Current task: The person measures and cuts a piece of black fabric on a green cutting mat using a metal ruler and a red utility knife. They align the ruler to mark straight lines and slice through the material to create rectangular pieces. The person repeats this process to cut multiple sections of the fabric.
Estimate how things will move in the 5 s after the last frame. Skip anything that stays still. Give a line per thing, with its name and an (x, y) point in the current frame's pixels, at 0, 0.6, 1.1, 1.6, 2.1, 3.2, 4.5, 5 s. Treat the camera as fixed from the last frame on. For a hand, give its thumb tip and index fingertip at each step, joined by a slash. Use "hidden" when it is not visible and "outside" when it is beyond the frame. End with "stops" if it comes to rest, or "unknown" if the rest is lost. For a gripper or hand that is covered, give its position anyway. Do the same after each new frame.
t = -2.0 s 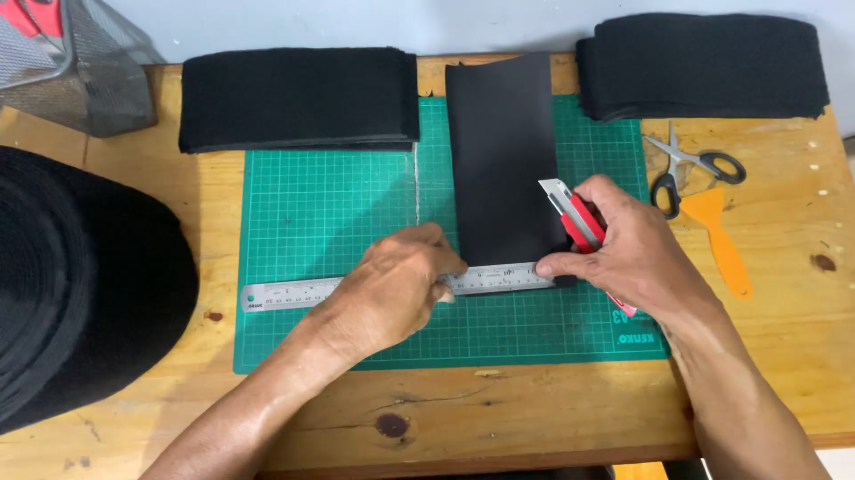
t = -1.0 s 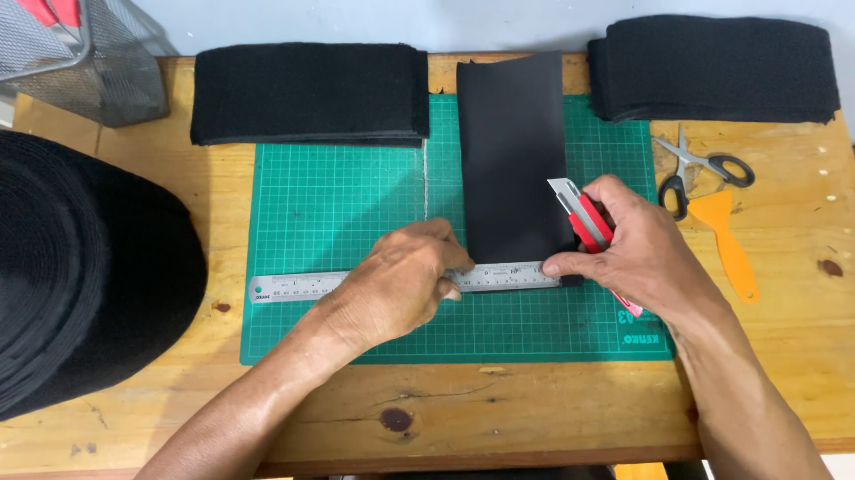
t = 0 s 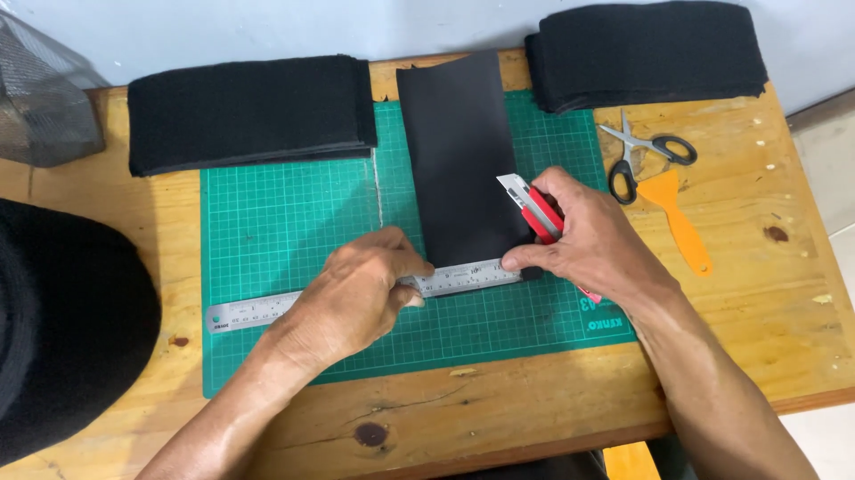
left hand: (412, 294)/(428, 277) (414, 295)/(428, 276) (409, 289)/(428, 277) (409, 292)/(429, 278) (409, 291)/(428, 274) (416, 294)/(418, 301) (420, 279)/(421, 289) (442, 283)/(439, 272)

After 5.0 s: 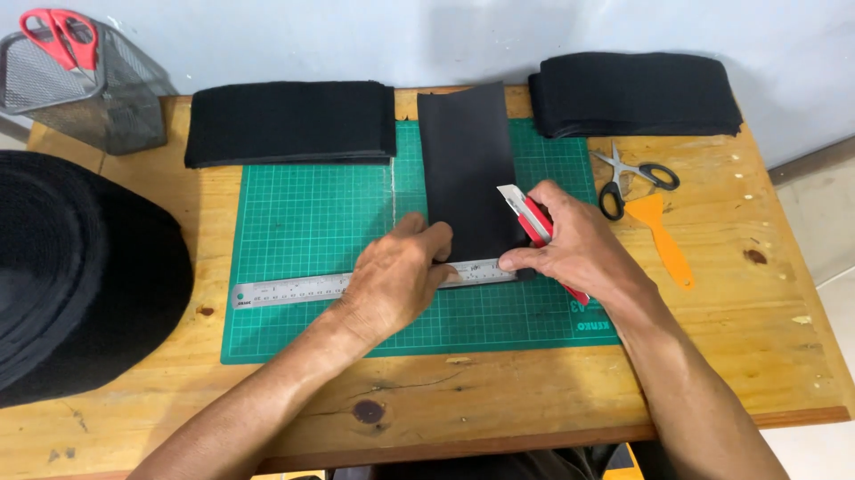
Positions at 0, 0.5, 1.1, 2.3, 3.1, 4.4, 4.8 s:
red utility knife: (542, 239) (541, 236) (580, 262) (550, 326) (551, 322) (545, 329) (546, 333)
left hand: (444, 273)/(442, 263) (463, 272)/(478, 288) (457, 277)/(504, 274) (465, 280)/(503, 274) (455, 280)/(502, 275) (460, 277)/(492, 279) (462, 276)/(496, 277)
right hand: (505, 266)/(525, 213) (504, 262)/(527, 213) (551, 250)/(565, 253) (528, 313)/(531, 277) (529, 310)/(531, 274) (524, 315)/(522, 271) (526, 319)/(522, 274)

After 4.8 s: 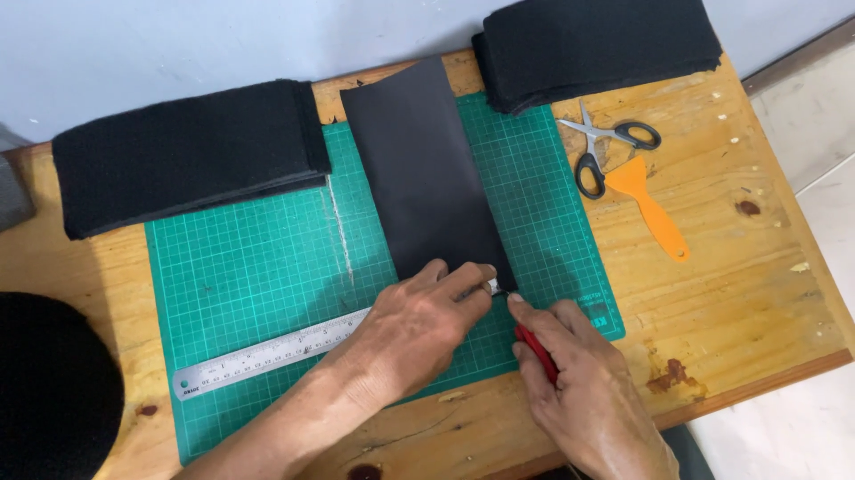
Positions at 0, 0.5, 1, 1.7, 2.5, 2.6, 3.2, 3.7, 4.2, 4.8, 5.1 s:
red utility knife: (545, 360) (545, 363) (540, 351) (538, 347) (536, 360) (537, 361) (552, 376) (572, 289) (558, 292) (618, 255) (631, 282)
left hand: (440, 306)/(479, 300) (440, 308)/(481, 297) (436, 308)/(482, 296) (440, 308)/(481, 299) (445, 308)/(482, 298) (445, 306)/(482, 298) (440, 310)/(482, 299) (448, 307)/(490, 293) (445, 304)/(493, 289) (443, 312)/(490, 291) (434, 312)/(480, 289)
right hand: (520, 345)/(508, 294) (525, 352)/(521, 305) (517, 340)/(513, 296) (518, 340)/(513, 296) (522, 349)/(506, 296) (522, 349)/(510, 295) (531, 361)/(514, 311) (525, 295)/(528, 228) (520, 291)/(515, 234) (561, 254)/(580, 203) (514, 283)/(520, 255)

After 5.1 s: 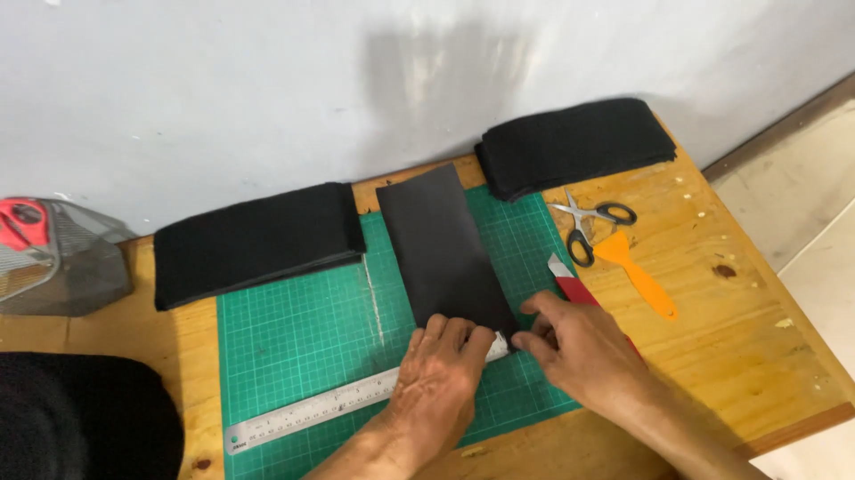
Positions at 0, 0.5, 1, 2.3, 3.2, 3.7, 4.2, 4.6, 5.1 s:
metal ruler: (369, 392) (336, 394) (308, 384) (350, 392) (311, 362) (344, 404) (389, 414) (385, 410) (379, 387)
smooth black rectangular fabric piece: (444, 261) (464, 268) (479, 296) (470, 314) (479, 365) (475, 316) (475, 316) (475, 306) (451, 267)
left hand: (448, 366)/(486, 344) (451, 338)/(460, 310) (413, 312)/(428, 309) (424, 325)/(422, 314) (376, 266)/(381, 263) (434, 332)/(449, 315) (465, 343)/(467, 321) (438, 322)/(430, 291) (435, 345)/(425, 326)
right hand: (516, 340)/(520, 315) (551, 306)/(544, 306) (571, 226)/(546, 241) (488, 247)/(490, 209) (480, 284)/(477, 268) (498, 279)/(496, 242) (524, 349)/(520, 346) (517, 360)/(510, 328) (487, 315)/(474, 289)

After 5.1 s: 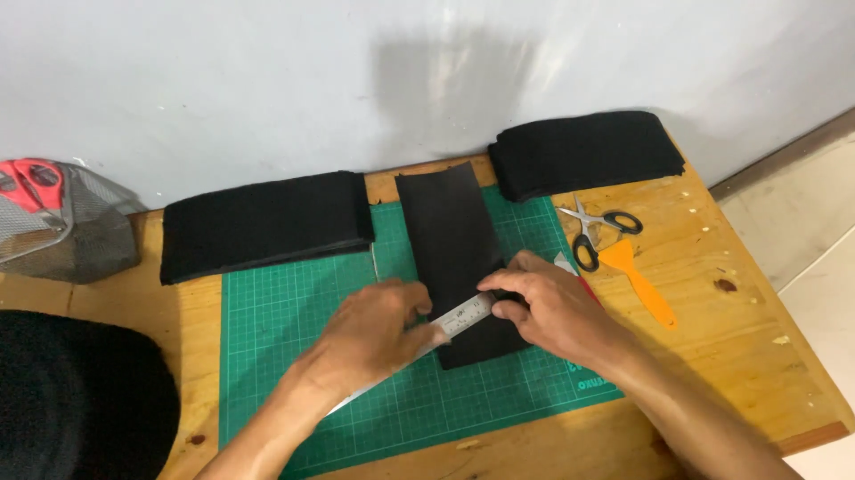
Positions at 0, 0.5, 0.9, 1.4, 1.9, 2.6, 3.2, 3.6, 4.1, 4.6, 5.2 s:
metal ruler: (381, 373) (388, 370) (392, 363) (391, 352) (392, 355) (388, 351) (385, 353) (386, 354) (389, 352) (403, 349) (419, 344)
left hand: (439, 335)/(430, 317) (428, 364)/(444, 343) (433, 365)/(455, 334) (434, 351)/(450, 341) (444, 350)/(453, 340) (432, 353)/(435, 339) (433, 351)/(434, 341) (434, 352)/(433, 340) (435, 351)/(439, 334) (442, 352)/(447, 329) (447, 353)/(453, 330)
right hand: (492, 309)/(480, 283) (507, 316)/(501, 312) (514, 299)/(502, 292) (512, 302)/(503, 290) (517, 307)/(504, 295) (517, 314)/(515, 314) (520, 312)/(516, 315) (522, 312)/(518, 315) (523, 313)/(518, 316) (524, 301)/(512, 302) (524, 300)/(516, 300)

